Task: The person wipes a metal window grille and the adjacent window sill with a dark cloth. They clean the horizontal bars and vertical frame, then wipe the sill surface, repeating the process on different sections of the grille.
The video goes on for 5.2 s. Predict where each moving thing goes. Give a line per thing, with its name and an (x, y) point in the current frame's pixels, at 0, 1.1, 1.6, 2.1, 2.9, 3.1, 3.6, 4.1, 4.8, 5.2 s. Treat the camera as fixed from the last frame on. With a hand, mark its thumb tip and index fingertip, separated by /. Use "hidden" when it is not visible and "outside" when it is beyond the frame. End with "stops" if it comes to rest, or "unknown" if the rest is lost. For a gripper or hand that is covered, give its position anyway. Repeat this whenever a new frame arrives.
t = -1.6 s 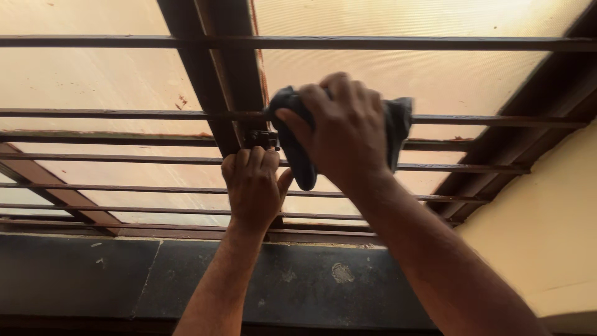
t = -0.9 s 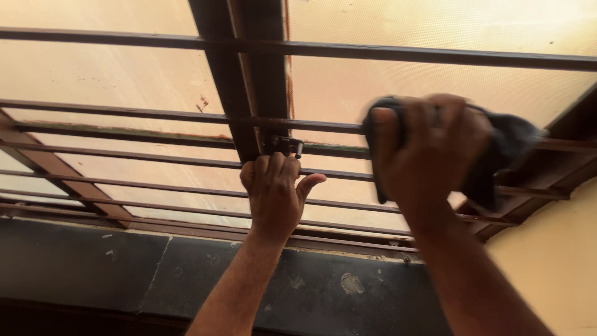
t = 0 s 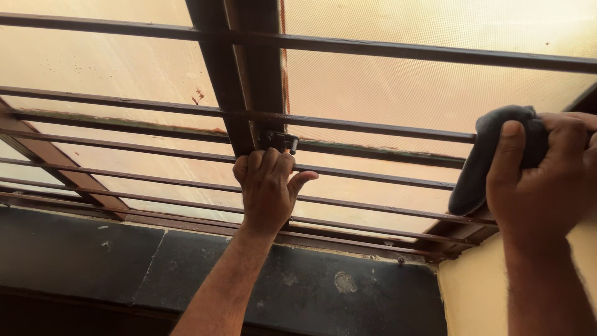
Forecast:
dark grey cloth: (508, 149) (453, 183) (378, 176) (467, 191) (468, 195) (488, 200) (318, 192) (391, 211) (303, 260) (185, 190)
left hand: (319, 176)/(293, 162) (314, 164)/(293, 166) (295, 162)/(292, 158) (295, 184)/(290, 151) (285, 188)/(289, 155) (283, 208)/(276, 173) (248, 214)/(239, 182) (260, 216)/(241, 182) (254, 249)/(259, 251) (143, 173)/(134, 179)
right hand: (511, 130)/(530, 135) (408, 181)/(419, 171) (319, 172)/(322, 151) (444, 195)/(458, 182) (430, 202)/(441, 175) (457, 208)/(470, 197) (282, 197)/(291, 180) (364, 213)/(375, 194) (332, 254)/(328, 238) (241, 197)/(226, 186)

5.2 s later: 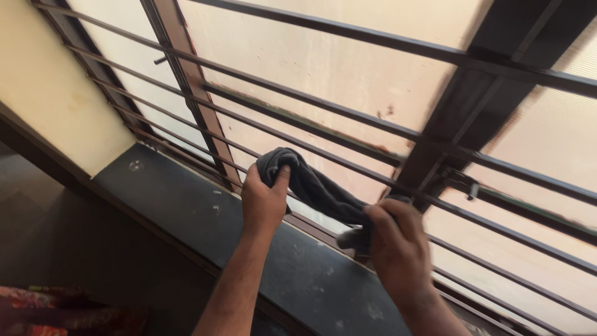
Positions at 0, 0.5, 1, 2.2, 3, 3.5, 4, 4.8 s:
dark grey cloth: (322, 196) (267, 170) (270, 175) (270, 194) (283, 204) (325, 251) (266, 203) (277, 207)
left hand: (288, 165)/(274, 167) (244, 144)/(214, 147) (250, 150)/(222, 158) (265, 177)/(235, 179) (263, 175)/(251, 184) (294, 228)/(297, 240) (262, 198)/(256, 204) (276, 203)/(269, 200)
right hand: (376, 225)/(372, 210) (283, 170)/(293, 174) (278, 172)/(286, 175) (283, 196)/(288, 197) (288, 194)/(295, 197) (356, 254)/(338, 225) (264, 179)/(268, 182) (270, 183)/(278, 188)

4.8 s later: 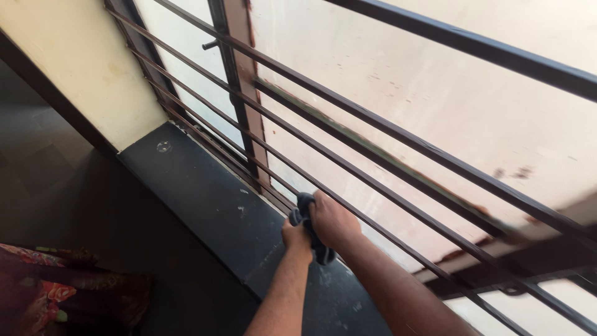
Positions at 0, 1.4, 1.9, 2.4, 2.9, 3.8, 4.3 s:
dark grey cloth: (310, 226) (277, 215) (338, 290) outside (326, 288) (293, 230) outside
left hand: (307, 217)/(298, 211) (280, 228)/(263, 211) (321, 310)/(310, 290) outside (321, 303)/(322, 280) (295, 233)/(293, 218) outside
right hand: (311, 203)/(317, 209) (278, 194)/(284, 190) (379, 324)/(353, 295) outside (337, 315)/(327, 288) (299, 249)/(296, 225) outside

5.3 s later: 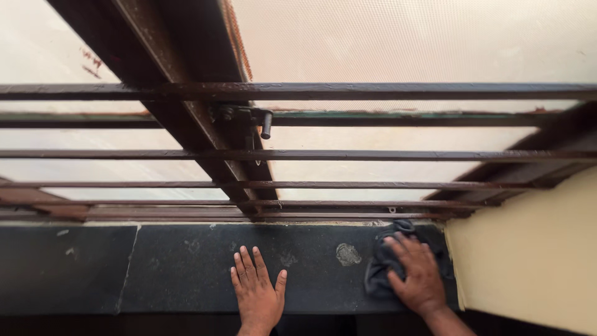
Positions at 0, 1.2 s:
dark grey cloth: (401, 261) (416, 244)
left hand: (284, 273)/(252, 251) (290, 261)/(268, 241)
right hand: (388, 272)/(388, 238) (419, 240)/(421, 222)

